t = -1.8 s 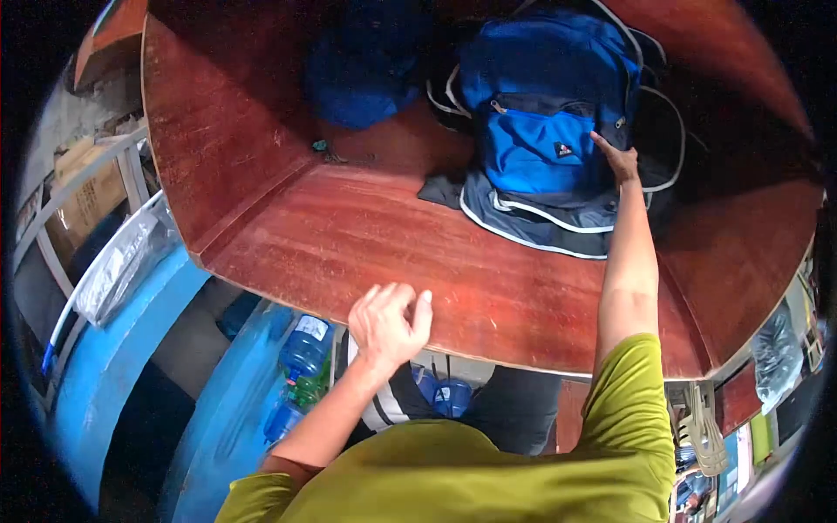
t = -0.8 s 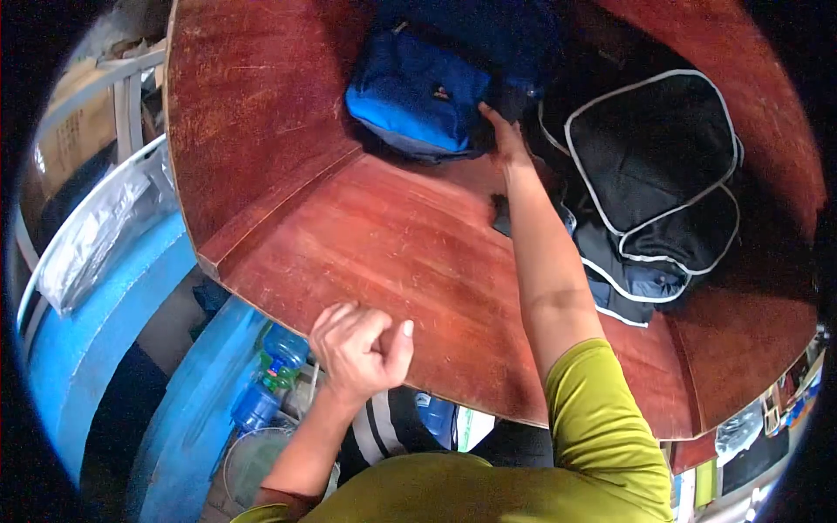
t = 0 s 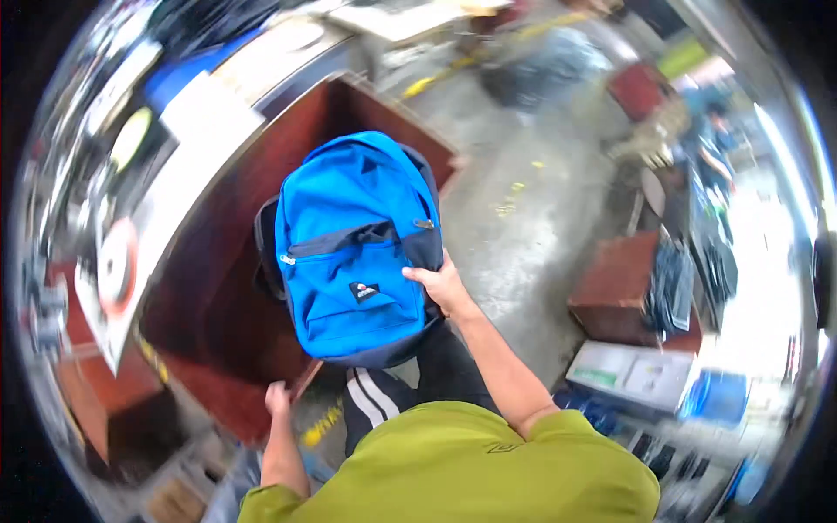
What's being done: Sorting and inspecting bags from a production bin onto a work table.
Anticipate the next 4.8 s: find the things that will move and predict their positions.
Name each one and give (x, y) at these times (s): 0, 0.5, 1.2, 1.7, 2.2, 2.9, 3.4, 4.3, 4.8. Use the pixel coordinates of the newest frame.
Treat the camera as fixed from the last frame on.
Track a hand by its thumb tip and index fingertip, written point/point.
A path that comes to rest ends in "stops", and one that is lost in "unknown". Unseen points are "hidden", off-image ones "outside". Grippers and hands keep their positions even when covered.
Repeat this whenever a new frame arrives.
blue backpacks: (356, 248) (668, 309) (766, 213) (764, 226) (771, 243) (749, 217) hidden hidden hidden
left hand: (282, 377)/(285, 378) (421, 326)/(414, 326) (527, 201)/(520, 201) (591, 154)/(588, 157) (626, 173)/(620, 175) (599, 237)/(593, 241) (579, 289)/(574, 291) (350, 313)/(346, 314) (327, 323)/(335, 335)
right hand: (407, 270)/(417, 250) (616, 312)/(616, 308) (746, 277)/(742, 276) (776, 261)/(774, 261) (771, 267)/(766, 281) (671, 203)/(670, 201) (596, 138)/(593, 137) (416, 193)/(412, 185) (348, 235)/(356, 233)

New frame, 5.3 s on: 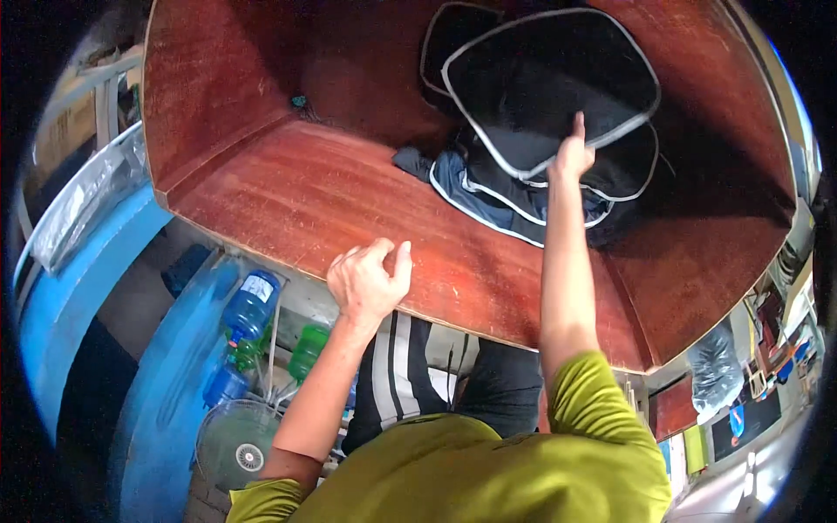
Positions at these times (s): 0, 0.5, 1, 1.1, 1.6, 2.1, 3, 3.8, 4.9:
stack of black bags with white piping: (552, 94) (602, 133) (611, 131) (610, 117) (620, 129) (625, 115) (620, 97) (639, 333) outside
left hand: (405, 245)/(390, 256) (405, 246)/(387, 257) (408, 242)/(390, 250) (404, 243)/(387, 250) (408, 241)/(391, 248) (403, 242)/(386, 249) (405, 247)/(390, 255) (404, 234)/(386, 233) (519, 405)/(523, 396)
right hand: (579, 114)/(572, 122) (597, 159)/(574, 153) (611, 149)/(590, 144) (641, 133)/(622, 123) (628, 156)/(619, 149) (657, 143)/(649, 130) (600, 111)/(581, 99) (651, 378)/(639, 347) outside

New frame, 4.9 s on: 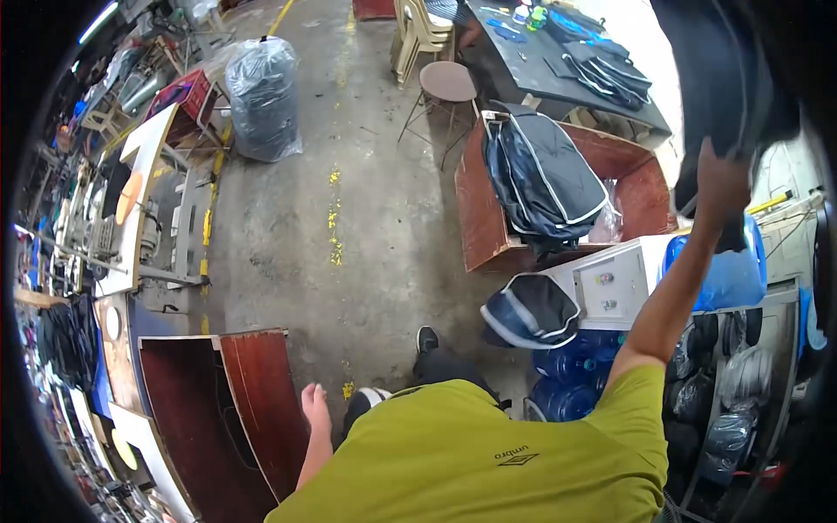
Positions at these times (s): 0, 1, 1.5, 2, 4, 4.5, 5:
stack of black bags with white piping: (726, 85) (570, 212) (513, 158) (604, 175) (504, 183) hidden hidden
single black bag with white piping: hidden (496, 313) (466, 324) (501, 338) hidden hidden hidden
left hand: (317, 387)/(315, 384) (534, 190)/(552, 181) (472, 146)/(490, 138) (532, 194)/(547, 177) (376, 440)/(378, 438) (304, 459)/(302, 458) (263, 464)/(273, 469)
right hand: (705, 136)/(733, 146) (464, 321)/(472, 326) (445, 340)/(436, 343) (502, 368)/(502, 371) (359, 308)/(354, 297) (240, 367)/(243, 364) (256, 382)/(257, 375)

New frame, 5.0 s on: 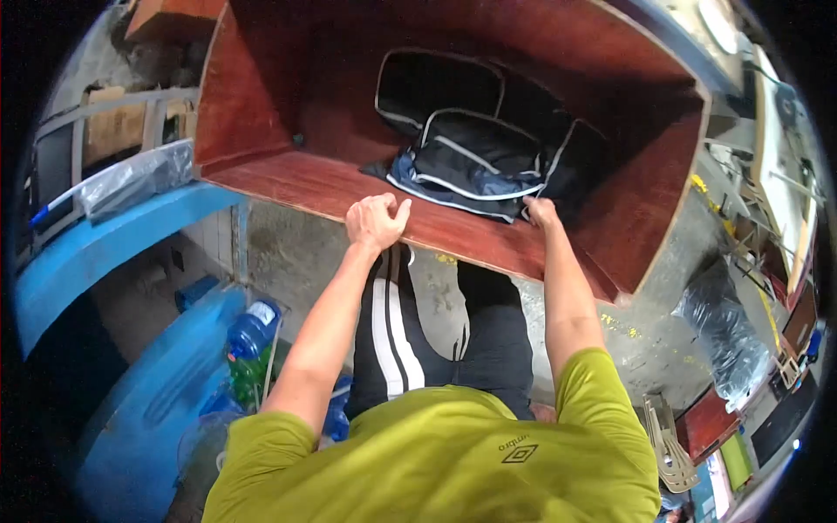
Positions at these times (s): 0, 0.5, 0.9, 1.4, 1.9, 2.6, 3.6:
stack of black bags with white piping: (473, 160) (446, 143) (449, 139) (457, 156) (398, 115) (409, 91) (398, 95)
left hand: (401, 203)/(386, 214) (401, 212)/(385, 221) (405, 211)/(389, 219) (408, 212)/(391, 217) (403, 215)/(389, 219) (402, 220)/(393, 218) (397, 224)/(391, 215)
right hand: (522, 200)/(529, 205) (497, 122)/(499, 117) (474, 194)/(471, 185) (477, 204)/(470, 194) (452, 96)/(447, 85) (460, 114)/(467, 123) (446, 118)/(454, 122)

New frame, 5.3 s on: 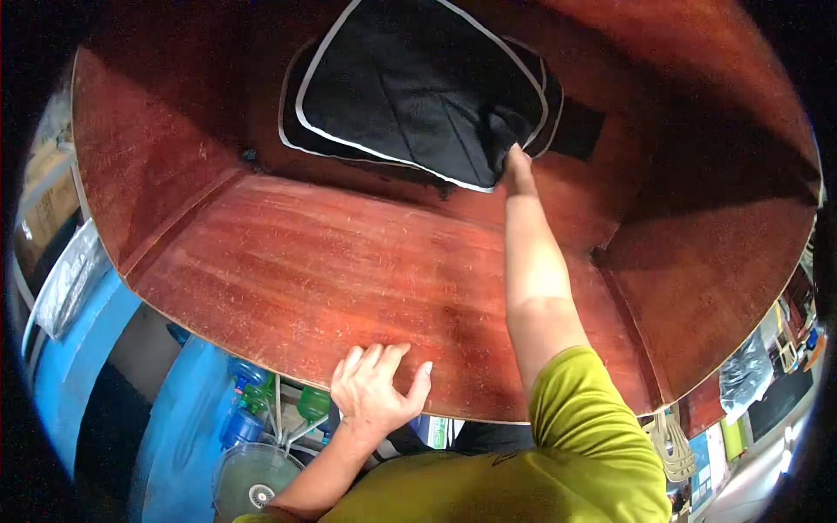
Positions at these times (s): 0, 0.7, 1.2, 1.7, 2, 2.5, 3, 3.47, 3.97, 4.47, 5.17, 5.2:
stack of black bags with white piping: (421, 94) (388, 85) (566, 522) outside outside outside (524, 497) outside (530, 511) stops
left hand: (429, 361)/(413, 346) (410, 358)/(393, 352) (435, 315)/(422, 275) (483, 485)/(503, 459) outside outside (610, 440)/(611, 425) (626, 446)/(625, 441) (649, 438)/(650, 437) (653, 461)/(651, 459) (652, 478)/(649, 475) (651, 480)/(649, 477)
right hand: (519, 123)/(520, 125) (469, 131)/(443, 132) (567, 470)/(559, 448) outside outside outside (492, 496)/(491, 486) (533, 516)/(519, 522) (545, 494)/(528, 498) (538, 497)/(523, 503) (572, 501)/(571, 498) (571, 500)/(571, 497)

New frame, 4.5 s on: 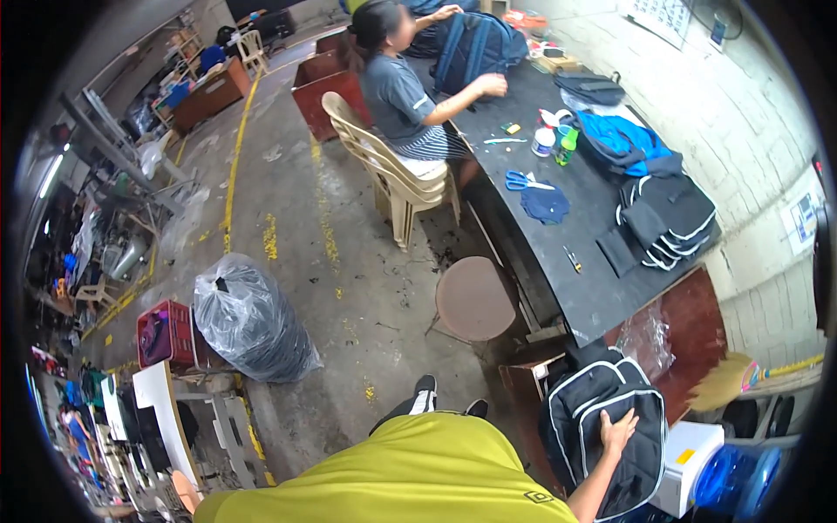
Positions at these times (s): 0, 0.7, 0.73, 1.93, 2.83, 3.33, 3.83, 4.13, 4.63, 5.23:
left hand: (368, 427)/(371, 436) (361, 452)/(367, 459) (361, 452)/(367, 459) (347, 450)/(355, 458) (348, 433)/(358, 439) (339, 420)/(346, 430) (338, 394)/(344, 399) (368, 351)/(374, 358) (508, 253)/(507, 254) (545, 237)/(547, 231)
right hand: (603, 415)/(634, 408) (539, 441)/(537, 442) (533, 452)/(530, 453) (506, 506)/(500, 500) (518, 520)/(505, 507) (496, 522)/outside (488, 486)/(469, 490) (529, 414)/(521, 429) (501, 307)/(504, 316) (490, 292)/(513, 295)

